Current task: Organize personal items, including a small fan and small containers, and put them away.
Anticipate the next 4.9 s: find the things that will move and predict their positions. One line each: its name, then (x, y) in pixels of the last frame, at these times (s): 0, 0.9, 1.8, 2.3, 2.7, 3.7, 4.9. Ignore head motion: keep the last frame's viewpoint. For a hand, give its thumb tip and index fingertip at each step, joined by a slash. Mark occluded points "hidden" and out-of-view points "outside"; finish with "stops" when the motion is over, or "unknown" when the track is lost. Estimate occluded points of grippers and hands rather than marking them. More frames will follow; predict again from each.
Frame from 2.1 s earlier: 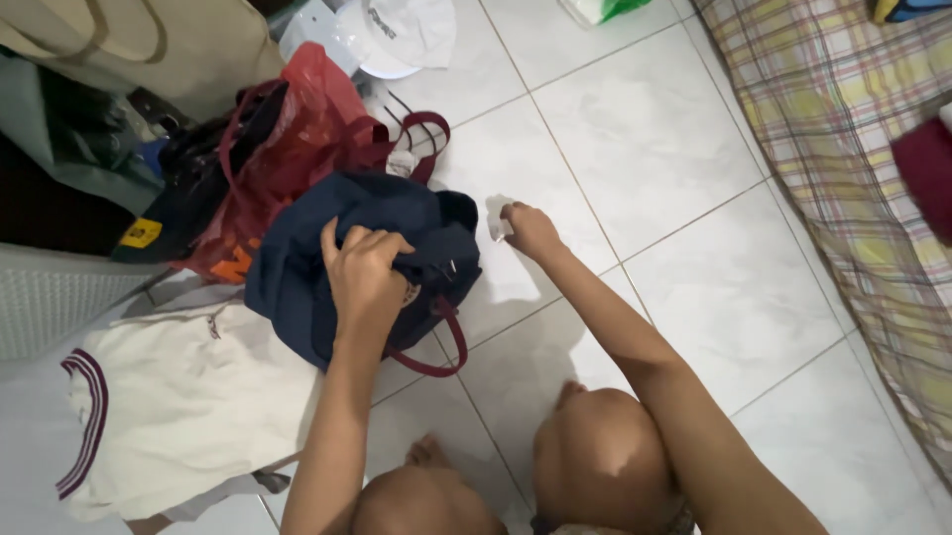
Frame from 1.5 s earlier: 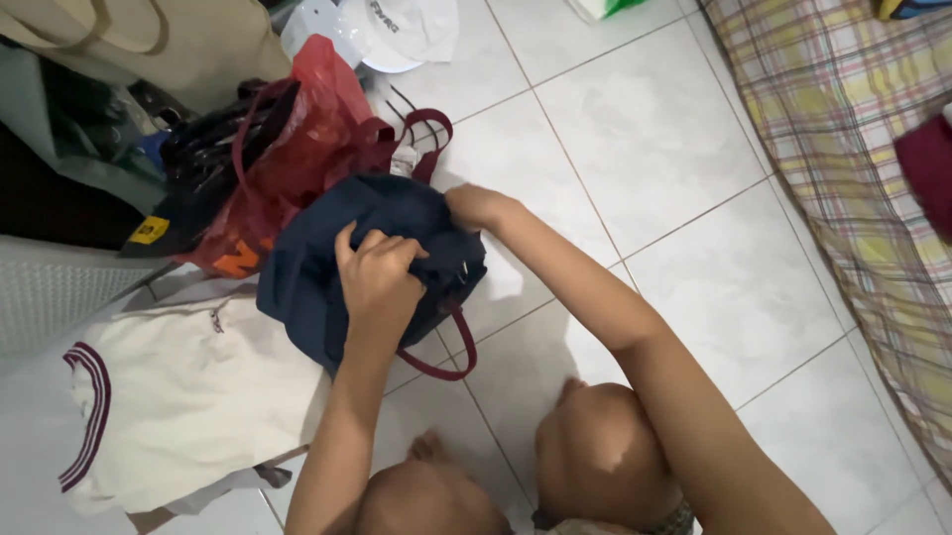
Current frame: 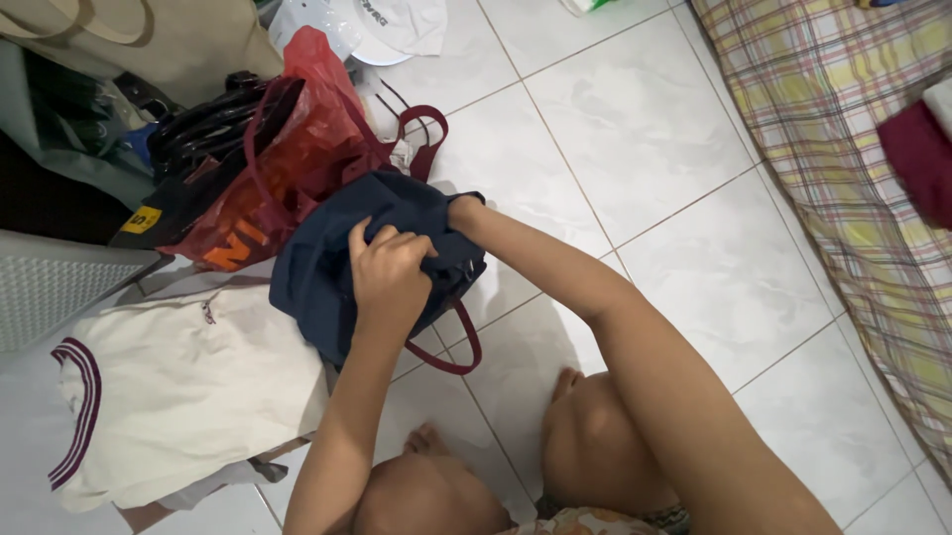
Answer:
small black tube with red tip: hidden hidden (489, 201) (448, 236) (438, 230) (441, 231) (454, 227)
small black fan: hidden hidden (503, 190) (498, 198) (470, 202) (470, 212) hidden
left hand: (411, 260)/(426, 257) (423, 257)/(435, 258) (419, 269)/(437, 245) (463, 243)/(444, 224) (451, 243)/(432, 223) (452, 241)/(432, 227) (458, 236)/(441, 219)
right hand: (390, 218)/(365, 201) (391, 217)/(371, 205) (511, 212)/(530, 208) (498, 215)/(487, 203) (470, 228)/(465, 185) (510, 213)/(513, 192) (470, 234)/(472, 237)

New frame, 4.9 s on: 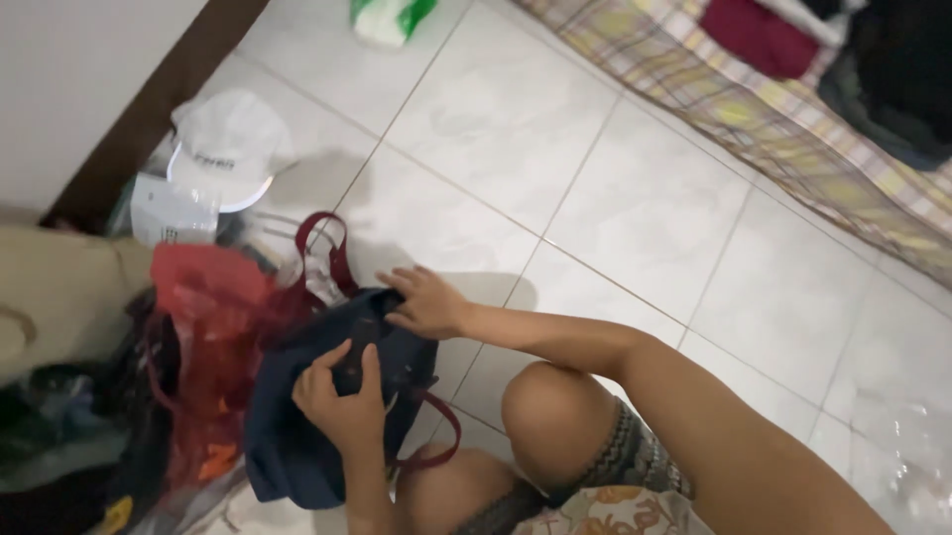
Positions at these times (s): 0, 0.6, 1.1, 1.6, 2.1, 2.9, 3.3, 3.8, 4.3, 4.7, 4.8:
small black tube with red tip: (361, 345) (527, 260) (695, 220) outside hidden outside outside outside outside outside outside
left hand: (370, 349)/(346, 346) (530, 268)/(509, 249) (683, 238)/(677, 218) outside unknown
right hand: (391, 317)/(396, 314) (580, 310)/(574, 243) (721, 207)/(705, 192) outside unknown

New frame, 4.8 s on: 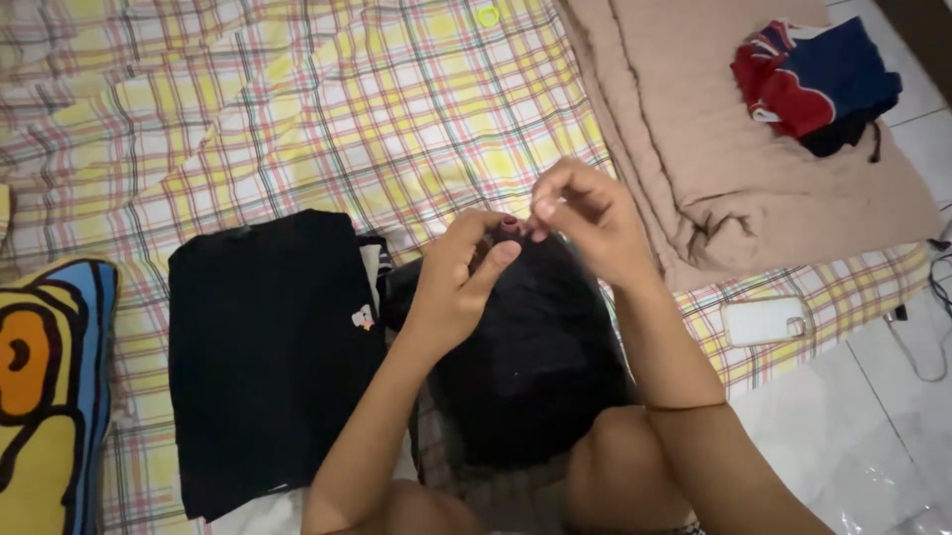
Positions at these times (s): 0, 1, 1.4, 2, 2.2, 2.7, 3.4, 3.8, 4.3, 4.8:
small black tube with red tip: (506, 233) (398, 224) (412, 232) (371, 227) (377, 230) (366, 227) (361, 221) (379, 205) (462, 273) (372, 223)
left hand: (516, 244)/(509, 225) (381, 205)/(408, 200) (396, 214)/(421, 210) (352, 206)/(379, 209) (362, 208)/(385, 215) (351, 206)/(373, 211) (345, 204)/(367, 203) (402, 201)/(407, 197) (509, 266)/(508, 258) (412, 202)/(412, 206)
right hand: (541, 203)/(540, 204) (658, 198)/(659, 197) (606, 219)/(599, 205) (590, 214)/(589, 203) (607, 207)/(613, 200) (631, 223)/(648, 213) (792, 267)/(867, 223) (586, 253)/(615, 213) (526, 280)/(546, 236) (570, 239)/(585, 220)

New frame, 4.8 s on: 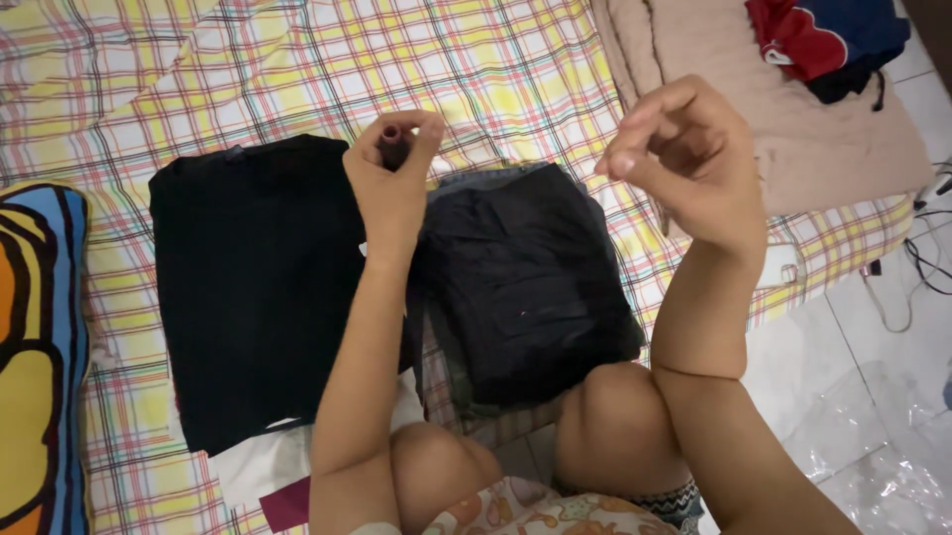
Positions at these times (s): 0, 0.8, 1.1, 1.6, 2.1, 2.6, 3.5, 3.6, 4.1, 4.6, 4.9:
small black tube with red tip: (393, 146) (381, 137) (390, 143) (475, 160) (500, 154) (474, 134) (426, 155) (416, 156) (417, 170) (419, 172) (440, 162)
left hand: (437, 123)/(436, 128) (417, 113)/(413, 109) (430, 118)/(409, 146) (541, 164)/(495, 173) (541, 159)/(510, 163) (511, 137)/(486, 135) (474, 170)/(443, 167) (464, 165)/(430, 164) (454, 178)/(428, 175) (456, 182)/(433, 176) (480, 167)/(462, 160)
right hand: (617, 156)/(636, 133) (657, 110)/(654, 81) (644, 99)/(633, 88) (541, 153)/(532, 135) (599, 103)/(590, 107) (650, 105)/(648, 123) (684, 100)/(664, 121) (657, 110)/(639, 124) (629, 123)/(617, 117) (674, 94)/(661, 85) (648, 106)/(638, 94)

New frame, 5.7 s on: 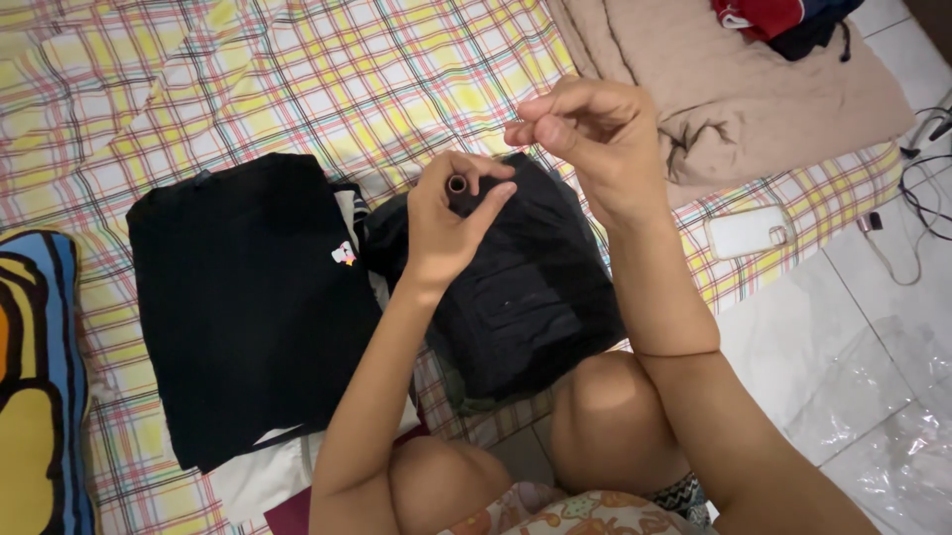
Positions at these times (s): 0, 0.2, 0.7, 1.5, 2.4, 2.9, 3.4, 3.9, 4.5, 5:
small black tube with red tip: (460, 193) (457, 191) (443, 181) (427, 177) (423, 177) (431, 174) (435, 174) (433, 184) (445, 412) outside
left hand: (511, 185)/(472, 188) (505, 181)/(469, 189) (495, 182)/(456, 183) (477, 181)/(441, 174) (472, 187)/(441, 177) (418, 181)/(432, 147) (430, 192)/(422, 154) (423, 191)/(414, 159) (445, 410)/(436, 383) outside
right hand: (540, 126)/(532, 110) (540, 126)/(532, 110) (566, 96)/(559, 89) (616, 72)/(603, 61) (639, 67)/(615, 61) (488, 184)/(484, 166) (488, 169)/(481, 159) (472, 181)/(468, 172) (468, 404)/(473, 393) outside

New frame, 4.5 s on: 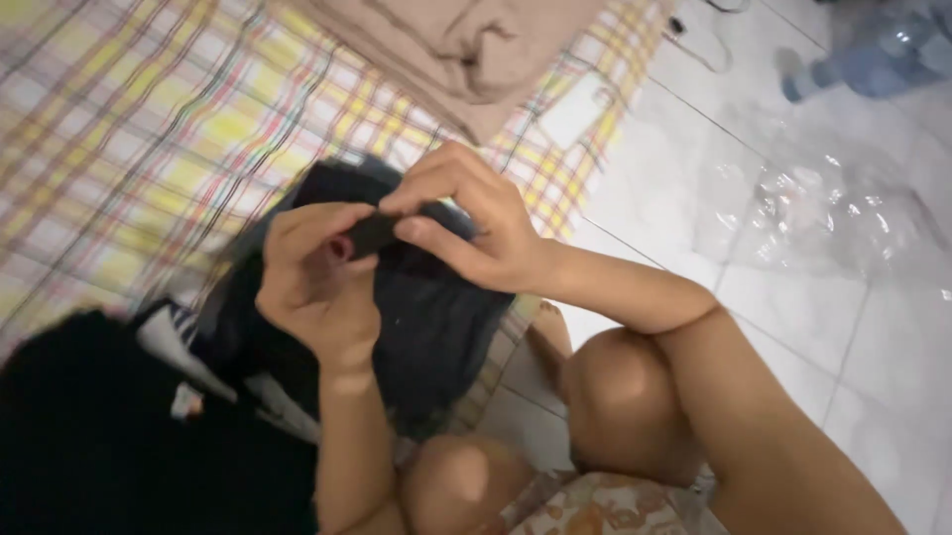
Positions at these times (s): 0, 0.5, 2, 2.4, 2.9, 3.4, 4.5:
small black tube with red tip: (366, 236) outside (533, 454) (533, 454) (533, 454) (533, 454) hidden
clear plastic bag: (811, 215) (811, 215) (638, 340) (627, 375) (720, 432) outside outside
left hand: (375, 243)/(348, 219) outside (545, 450)/(543, 433) (546, 461)/(546, 444) (599, 502)/(597, 465) (740, 506)/(721, 477) outside
right hand: (403, 223)/(398, 201) outside/(536, 532) (557, 376)/(572, 359) (576, 408)/(577, 409) (763, 457)/(761, 455) outside outside

